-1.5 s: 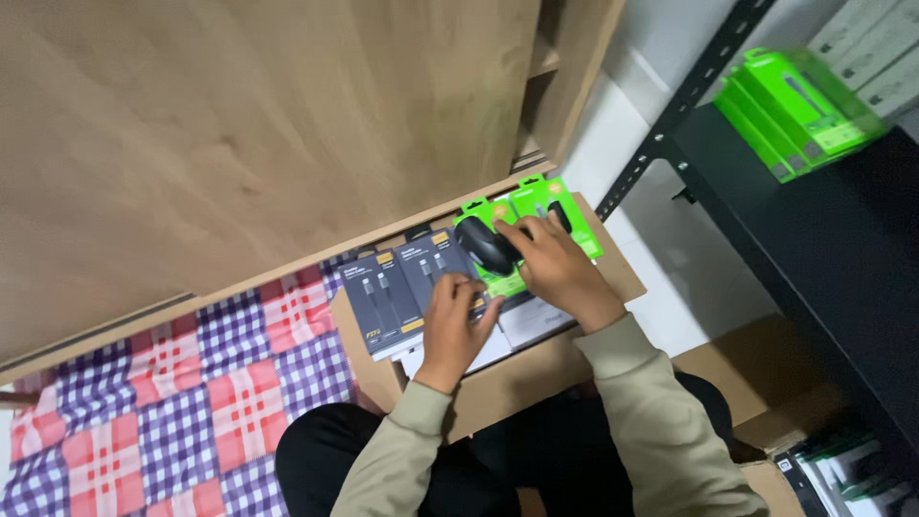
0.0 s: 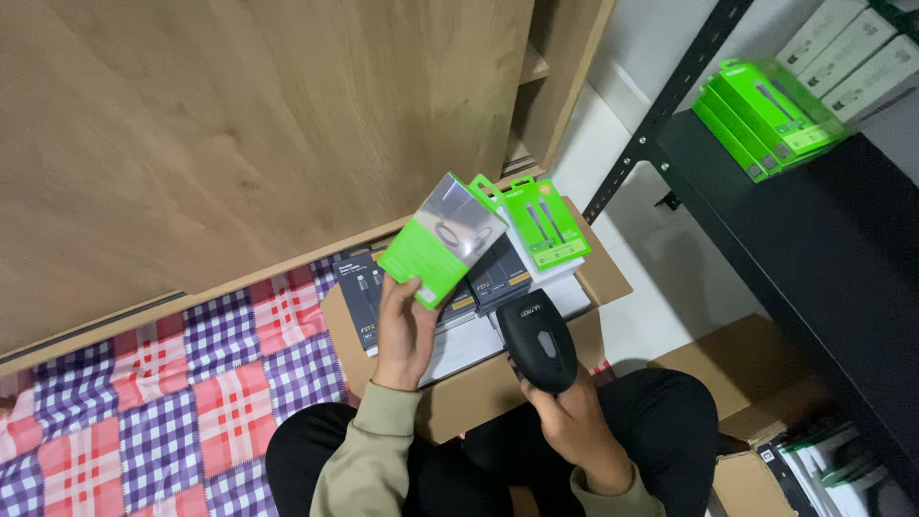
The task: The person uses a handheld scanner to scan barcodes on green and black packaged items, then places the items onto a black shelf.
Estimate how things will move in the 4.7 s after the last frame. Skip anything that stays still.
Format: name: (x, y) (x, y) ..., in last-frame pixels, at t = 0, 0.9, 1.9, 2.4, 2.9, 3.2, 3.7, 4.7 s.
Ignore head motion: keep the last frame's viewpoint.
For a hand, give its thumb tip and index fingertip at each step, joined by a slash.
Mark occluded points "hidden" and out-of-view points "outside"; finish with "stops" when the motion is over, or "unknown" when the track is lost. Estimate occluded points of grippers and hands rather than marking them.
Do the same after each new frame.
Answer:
black handheld barcode scanner: (538, 342) (558, 360) (558, 367) (535, 289) (468, 270) (465, 270) (466, 270) (439, 263)
green cable box: (442, 241) (421, 228) (414, 227) (404, 237) (389, 248) (388, 249) (383, 250) (528, 268)
left hand: (418, 281)/(404, 244) (422, 286)/(419, 253) (416, 286)/(412, 250) (390, 281)/(389, 250) (371, 294)/(371, 258) (370, 294)/(372, 259) (364, 294)/(368, 263) (486, 306)/(464, 253)
right hand: (526, 382)/(510, 360) (537, 396)/(545, 363) (540, 405)/(548, 373) (546, 329)/(552, 298) (476, 287)/(456, 256) (473, 286)/(454, 256) (497, 277)/(474, 240) (547, 285)/(540, 250)

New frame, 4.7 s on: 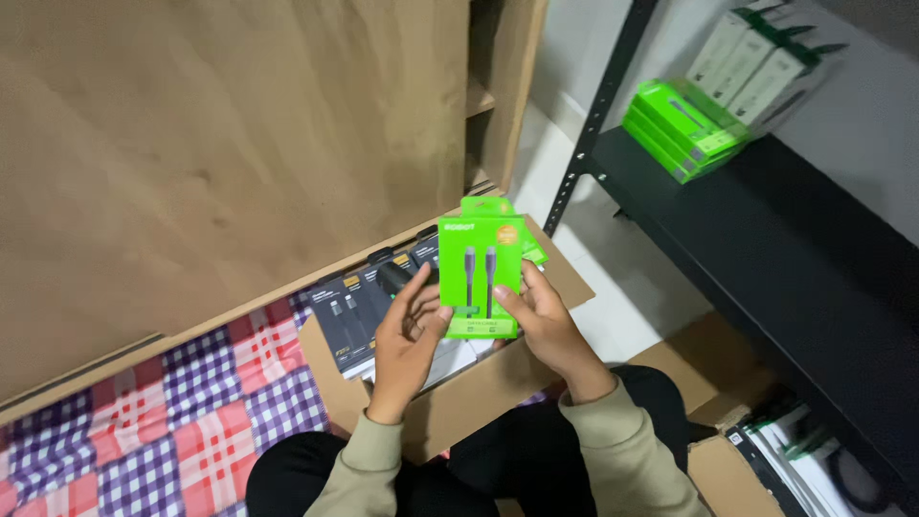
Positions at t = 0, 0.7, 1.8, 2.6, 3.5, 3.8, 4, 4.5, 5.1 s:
black handheld barcode scanner: (398, 280) (398, 280) (398, 280) (398, 280) (414, 287) (421, 279) (478, 284) (571, 324) (566, 325)
green cable box: (480, 276) (554, 245) (680, 98) (697, 104) stops
green cable box: (528, 244) (528, 244) (528, 244) (528, 244) (528, 244) (528, 244) (528, 244) (496, 233) (441, 218)
left hand: (444, 314)/(420, 268) (536, 296)/(499, 256) (635, 139)/(649, 101) (641, 161)/(654, 121) (368, 288)/(372, 280) (357, 287)/(360, 275) (401, 292)/(405, 284) (533, 288)/(521, 239) (399, 235)/(410, 238)
right hand: (496, 288)/(490, 258) (539, 312)/(609, 238) (689, 144)/(707, 117) (705, 149)/(740, 121) (439, 297)/(410, 268) (443, 304)/(430, 272) (479, 309)/(478, 285) (546, 348)/(547, 350) (551, 354)/(543, 373)

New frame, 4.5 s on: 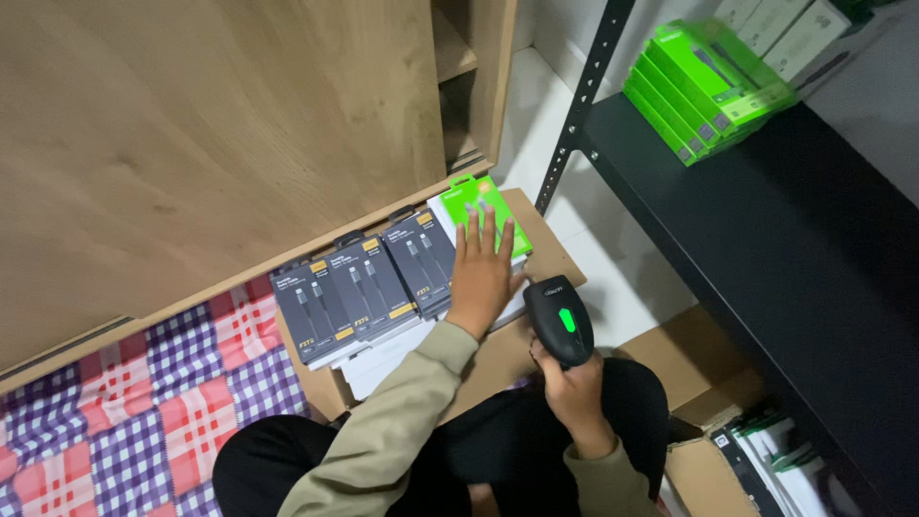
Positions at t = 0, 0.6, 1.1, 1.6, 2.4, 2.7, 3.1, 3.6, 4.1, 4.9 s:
black handheld barcode scanner: (560, 322) (550, 331) (494, 354) (486, 362) (481, 297) (438, 240) (427, 244) stops
green cable box: (485, 215) (416, 206) (348, 242) (339, 241) (327, 245) (318, 265) (294, 283) (344, 272) (483, 273) (737, 68)
left hand: (525, 275)/(512, 222) (369, 225)/(383, 228) (363, 274)/(353, 242) (342, 284)/(341, 253) (328, 284)/(320, 246) (287, 273)/(305, 256) (269, 297)/(327, 255) (332, 307)/(349, 237) (441, 305)/(412, 244) (685, 84)/(683, 42)
right hand: (532, 345)/(533, 347) (532, 360)/(524, 378) (481, 387)/(487, 387) (477, 397)/(495, 374) (494, 337)/(499, 308) (461, 267)/(447, 232) (451, 265)/(429, 231) (385, 333)/(397, 268) (494, 337)/(517, 277) (734, 118)/(797, 80)

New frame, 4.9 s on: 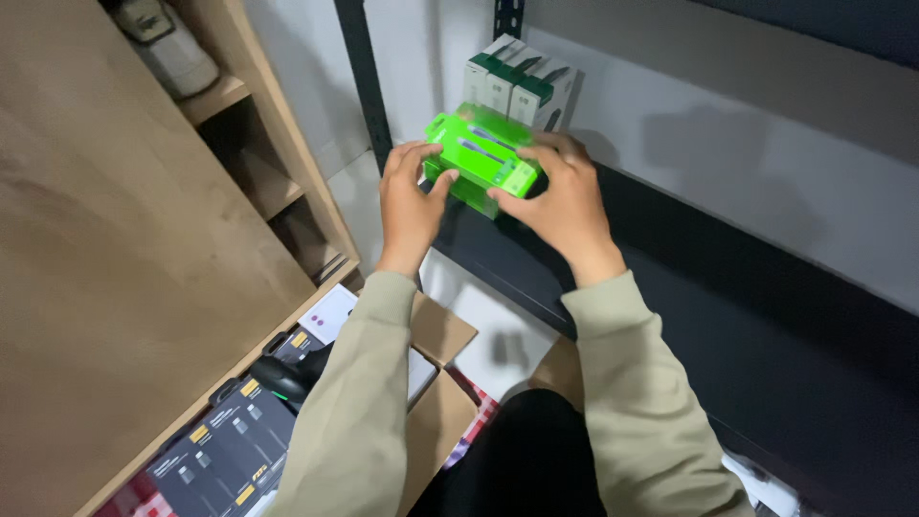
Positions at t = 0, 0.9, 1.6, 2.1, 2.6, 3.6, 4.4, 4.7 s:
black handheld barcode scanner: (292, 376) (292, 376) (292, 376) (294, 380) (294, 383) (286, 472) (287, 514) outside
green cable box: (482, 155) (480, 137) (481, 145) stops
black cable box: (198, 474) (198, 474) (198, 474) (198, 474) (224, 479) outside outside outside
left hand: (456, 174)/(439, 147) (437, 165)/(441, 128) (333, 309)/(334, 274) (175, 495)/(149, 487) (230, 483)/(170, 487) outside/(152, 475) outside/(110, 472) outside/(121, 468)
right hand: (497, 190)/(520, 155) (488, 171)/(505, 144) (416, 266)/(418, 261) (356, 380)/(310, 353) (355, 372)/(313, 351) (324, 496)/(324, 478) outside/(336, 505) outside/(333, 510)

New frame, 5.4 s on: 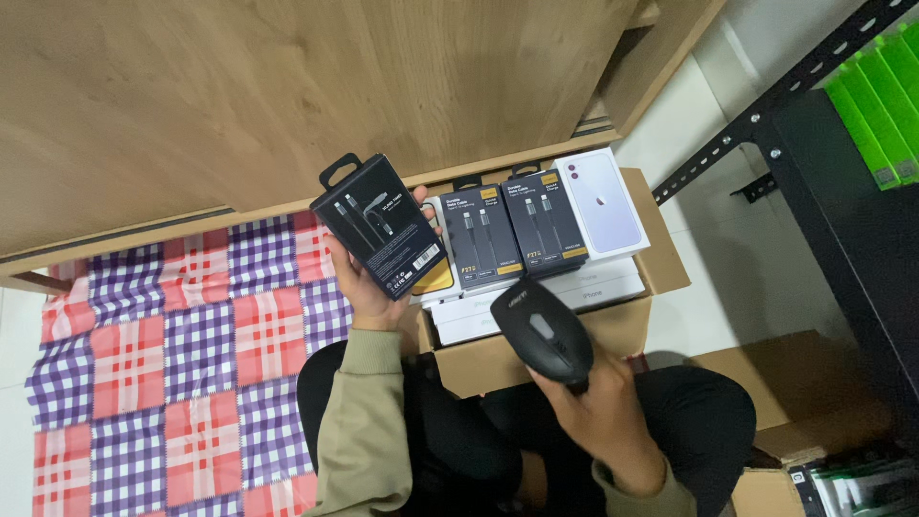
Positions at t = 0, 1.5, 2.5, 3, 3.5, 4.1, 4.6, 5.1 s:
black handheld barcode scanner: (543, 332) (502, 225) (522, 217) stops
black cable box: (379, 225) (419, 234) (602, 275) (832, 257) outside outside outside outside
left hand: (327, 240)/(394, 185) (396, 245)/(389, 211) (566, 277)/(543, 224) (781, 269)/(744, 219) outside/(912, 22) outside outside outside
right hand: (536, 368)/(549, 351) (551, 240)/(514, 195) (588, 370)/(674, 303) (783, 333)/(899, 286) outside outside outside outside

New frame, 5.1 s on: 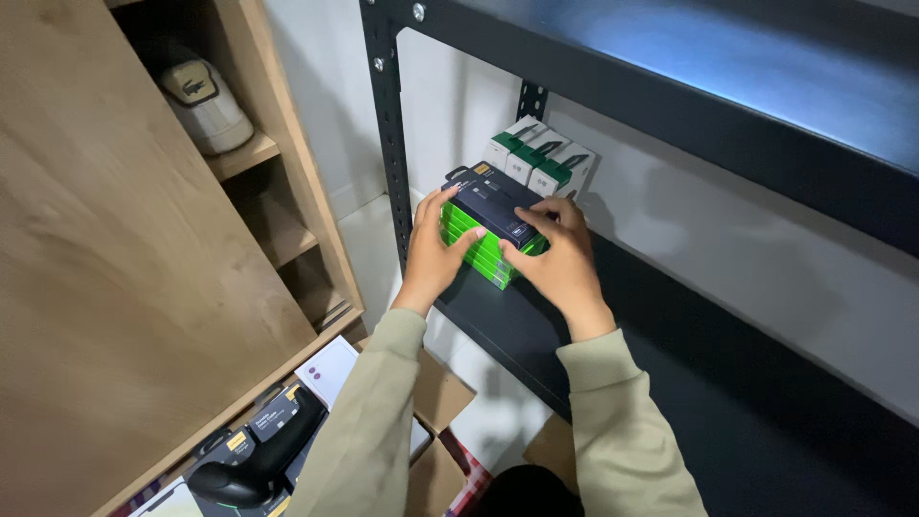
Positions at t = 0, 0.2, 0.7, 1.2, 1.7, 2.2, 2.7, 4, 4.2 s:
black handheld barcode scanner: (261, 458) (261, 458) (261, 458) (261, 458) (261, 458) (261, 458) (261, 458) (282, 491) (291, 504)
black cable box: (498, 203) (498, 202) (499, 203) (558, 254) (558, 316) (559, 314) (561, 304) stops
black cable box: (242, 506) (242, 506) (242, 506) (242, 506) (242, 506) (242, 506) hidden outside outside
left hand: (483, 229)/(455, 186) (482, 234)/(450, 184) (476, 230)/(456, 184) (532, 277)/(518, 240) (549, 343)/(531, 310) (529, 355)/(510, 321) (244, 469)/(235, 459) (152, 514)/(146, 491) outside/(137, 500)
right hand: (505, 246)/(518, 211) (505, 247)/(519, 212) (506, 246)/(528, 209) (567, 308)/(611, 248) (576, 369)/(590, 329) (569, 361)/(592, 314) (377, 440)/(366, 416) outside/(285, 494) outside

